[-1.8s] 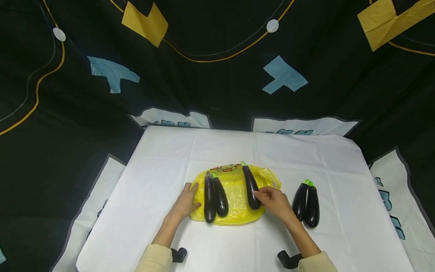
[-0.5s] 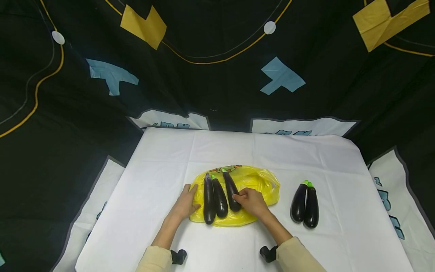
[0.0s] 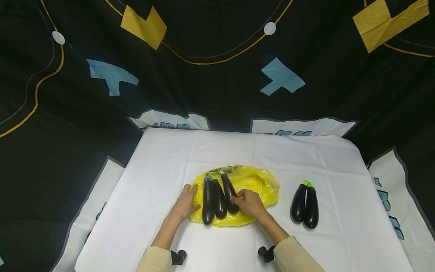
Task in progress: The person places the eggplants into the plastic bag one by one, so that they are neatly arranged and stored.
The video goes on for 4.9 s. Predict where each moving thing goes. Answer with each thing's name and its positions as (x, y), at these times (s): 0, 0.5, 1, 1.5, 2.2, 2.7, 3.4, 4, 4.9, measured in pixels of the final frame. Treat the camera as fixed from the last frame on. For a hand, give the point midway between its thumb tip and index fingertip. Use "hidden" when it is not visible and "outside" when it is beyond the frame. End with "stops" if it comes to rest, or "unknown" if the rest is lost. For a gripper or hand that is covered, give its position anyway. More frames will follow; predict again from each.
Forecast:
right hand: (228, 198) (227, 199) (227, 200) (227, 199) (230, 198) (235, 196) (272, 194) (318, 204) (309, 209)

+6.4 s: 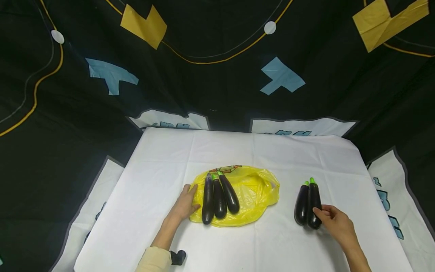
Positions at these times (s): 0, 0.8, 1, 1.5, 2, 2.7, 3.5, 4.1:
dark purple eggplant: (314, 205) (296, 196) (290, 193) (272, 190) (261, 187) (249, 191) (242, 195) (240, 197)
right hand: (311, 206) (293, 197) (286, 194) (269, 192) (258, 189) (246, 192) (239, 196) (237, 198)

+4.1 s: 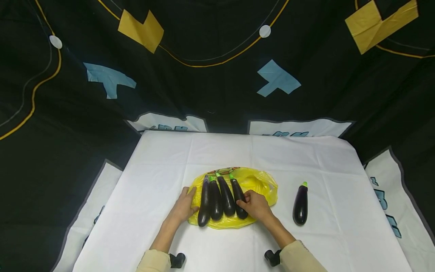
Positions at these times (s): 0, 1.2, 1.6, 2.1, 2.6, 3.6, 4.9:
dark purple eggplant: (300, 204) (300, 204) (300, 204) (300, 204) (300, 204) (300, 205) (290, 192)
right hand: (235, 199) (237, 198) (242, 196) (258, 195) (297, 198) (298, 207) (288, 194)

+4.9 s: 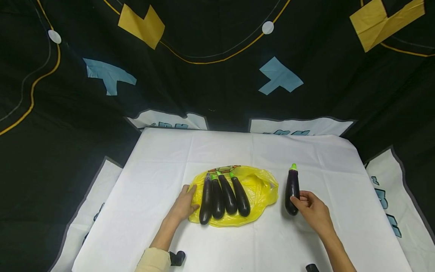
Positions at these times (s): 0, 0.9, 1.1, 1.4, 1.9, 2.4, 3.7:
dark purple eggplant: (292, 191) (260, 191) (256, 193) (252, 194) (251, 195) (251, 195) hidden
right hand: (288, 193) (257, 195) (253, 196) (249, 197) stops

